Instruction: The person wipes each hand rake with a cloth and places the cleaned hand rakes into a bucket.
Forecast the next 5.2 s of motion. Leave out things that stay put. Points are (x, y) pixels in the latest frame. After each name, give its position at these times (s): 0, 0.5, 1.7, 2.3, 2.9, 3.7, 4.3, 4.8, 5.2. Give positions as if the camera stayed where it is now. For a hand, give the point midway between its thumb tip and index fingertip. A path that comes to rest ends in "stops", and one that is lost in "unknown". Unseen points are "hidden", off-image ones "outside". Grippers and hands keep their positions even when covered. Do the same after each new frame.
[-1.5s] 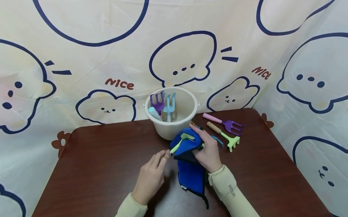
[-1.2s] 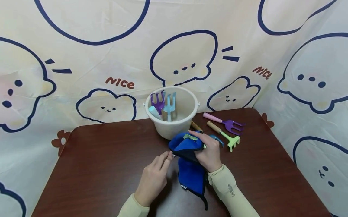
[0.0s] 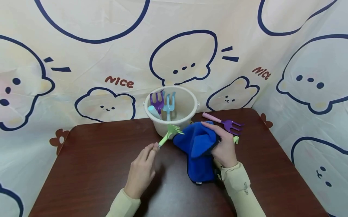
blue and gray cloth: (198, 149) (193, 155) (206, 148) (187, 159) (179, 157) (178, 160) (178, 165) (175, 168) (171, 174)
green hand rake with wooden handle: (165, 139) (176, 148) (163, 145) (174, 163) (162, 148) (182, 150) (178, 152) (175, 151) (173, 154)
left hand: (152, 150) (164, 157) (155, 152) (162, 160) (150, 149) (169, 159) (158, 148) (165, 145) (162, 144)
right hand: (198, 131) (184, 142) (201, 134) (182, 141) (178, 142) (178, 145) (171, 151) (165, 151) (163, 153)

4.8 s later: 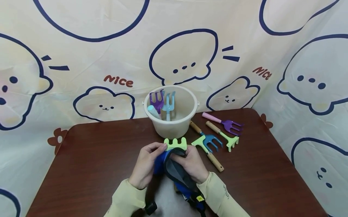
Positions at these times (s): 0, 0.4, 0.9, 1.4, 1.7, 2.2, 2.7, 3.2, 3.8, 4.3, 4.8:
blue and gray cloth: (175, 169) (171, 175) (168, 178) (164, 178) (165, 176) (171, 176) (172, 173) stops
green hand rake with wooden handle: (175, 152) (173, 154) (167, 154) (163, 152) (159, 151) (153, 146) (143, 141) (146, 137) (150, 117) (165, 114) (171, 115)
left hand: (164, 145) (161, 145) (154, 143) (148, 140) (142, 138) (133, 135) (121, 137) (123, 137) (128, 120) (151, 118) (159, 112)
right hand: (165, 151) (162, 153) (158, 159) (157, 160) (157, 162) (162, 162) (166, 160) stops

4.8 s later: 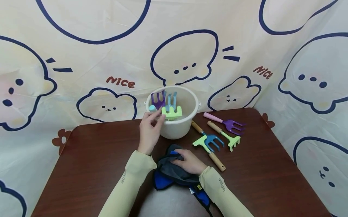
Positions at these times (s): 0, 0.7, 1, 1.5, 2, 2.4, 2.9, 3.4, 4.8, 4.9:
blue and gray cloth: (175, 172) (174, 172) (172, 167) (173, 165) (162, 164) (152, 166) (144, 161) (149, 155) (161, 171) (161, 171)
green hand rake with wooden handle: (172, 115) (185, 113) stops
green hand rake with wooden handle: (209, 151) (209, 151) (209, 151) (209, 151) (207, 149) (206, 150) (205, 136) (196, 135) (175, 168) (176, 168)
left hand: (160, 112) (162, 122) (161, 150) (158, 157) (141, 152) (134, 148) (124, 140) (134, 139) (148, 155) (146, 154)
right hand: (168, 160) (168, 160) (166, 152) (174, 148) (205, 151) (205, 154) (203, 138) (194, 137) (169, 171) (169, 171)

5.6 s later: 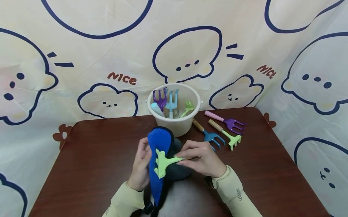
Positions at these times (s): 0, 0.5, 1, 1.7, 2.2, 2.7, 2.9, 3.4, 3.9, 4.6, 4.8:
blue and gray cloth: (164, 162) (165, 170) (167, 173) (158, 156) (167, 166) (168, 164) (169, 170) (170, 177) (168, 176) (162, 154) (160, 155)
green hand rake with wooden handle: (175, 160) (177, 157) (178, 159) (192, 145) (188, 145) (184, 148) (181, 152) (181, 156) (181, 156) (176, 145) (177, 144)
left hand: (148, 143) (153, 146) (158, 154) (146, 143) (147, 149) (157, 149) (163, 150) (166, 159) (163, 155) (160, 152) (157, 150)
right hand: (174, 161) (176, 158) (177, 160) (191, 148) (186, 147) (183, 150) (181, 153) (181, 157) (182, 156) (179, 149) (174, 156)

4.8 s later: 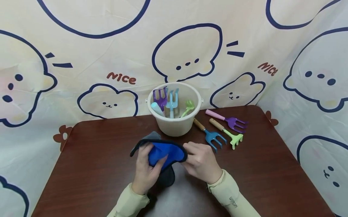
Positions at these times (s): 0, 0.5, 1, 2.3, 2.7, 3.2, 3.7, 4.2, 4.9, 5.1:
blue and gray cloth: (161, 156) (163, 158) (163, 161) (175, 176) (177, 176) (179, 176) (179, 177) (180, 178) (181, 178) (183, 179)
green hand rake with wooden handle: (178, 144) (180, 141) (182, 139) (178, 158) (178, 158) (179, 157) (180, 156) (179, 156) (183, 155) (187, 150)
left hand: (157, 150) (154, 152) (153, 145) (173, 151) (178, 155) (179, 160) unknown
right hand: (175, 157) (168, 160) (179, 142) (186, 143) (182, 146) (183, 144) (186, 143) (183, 145) (189, 140) (195, 136)

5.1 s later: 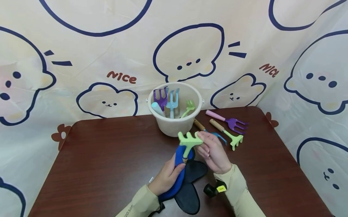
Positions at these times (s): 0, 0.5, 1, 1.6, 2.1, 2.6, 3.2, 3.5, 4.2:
blue and gray cloth: (183, 180) (179, 178) (175, 172) (175, 182) (170, 182) stops
green hand rake with wooden handle: (187, 151) (206, 142) (200, 150) (196, 157) (205, 145) (201, 139) (180, 108) (174, 111) (176, 114)
left hand: (181, 156) (176, 153) (167, 149) (175, 153) (172, 156) (171, 154) stops
right hand: (196, 137) (221, 130) (214, 136) (205, 143) (219, 136) (217, 130) (188, 103) (178, 108) (197, 101)

